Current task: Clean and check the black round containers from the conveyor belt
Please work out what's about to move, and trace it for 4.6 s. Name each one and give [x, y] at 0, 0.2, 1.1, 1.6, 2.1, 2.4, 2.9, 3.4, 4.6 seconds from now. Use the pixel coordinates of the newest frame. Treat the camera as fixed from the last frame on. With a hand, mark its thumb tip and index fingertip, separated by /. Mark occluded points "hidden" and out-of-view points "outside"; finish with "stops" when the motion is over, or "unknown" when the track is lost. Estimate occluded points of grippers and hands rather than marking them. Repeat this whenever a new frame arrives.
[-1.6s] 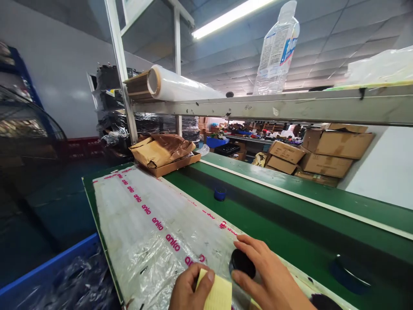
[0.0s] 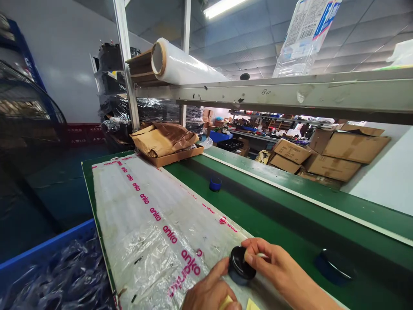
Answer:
black and blue round container: [241, 265] [243, 264] [245, 265] [243, 265] [243, 265] [245, 264] [248, 264] [251, 268] [319, 288]
right hand: [244, 248]/[249, 265] [244, 249]/[251, 263] [244, 252]/[253, 269] [245, 254]/[253, 269] [243, 260]/[248, 269] [241, 258]/[247, 263] [241, 251]/[242, 251] [239, 248]/[240, 256] [309, 259]/[300, 237]

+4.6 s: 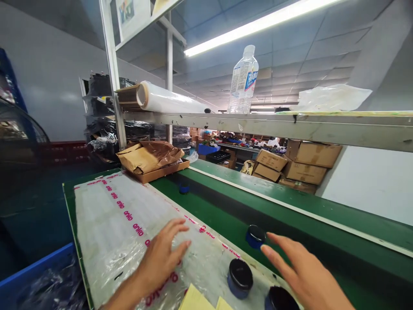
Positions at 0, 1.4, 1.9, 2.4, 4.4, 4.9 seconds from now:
black and blue round container: [256, 236] hidden hidden outside hidden hidden
black and blue round container: [184, 188] hidden hidden hidden hidden [219, 214]
right hand: [262, 252]/[262, 235] [202, 243]/[210, 222] outside unknown

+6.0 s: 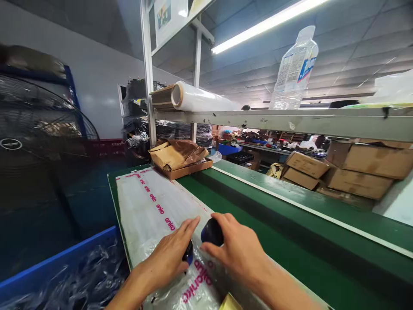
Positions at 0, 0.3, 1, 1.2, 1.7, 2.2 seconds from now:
black and blue round container: [187, 253] [176, 259] [193, 255] [195, 248] [196, 243] [195, 246]
black and blue round container: [212, 234] [195, 254] [214, 257] [215, 250] stops
left hand: [179, 266]/[199, 219] [160, 274]/[189, 226] [191, 280]/[200, 234] [198, 262]/[203, 237] [197, 253]/[202, 230] [191, 258]/[205, 232]
right hand: [208, 243]/[212, 220] [191, 283]/[189, 236] [229, 270]/[208, 235] [227, 264]/[206, 231] [217, 263]/[208, 233] [207, 257]/[208, 232]

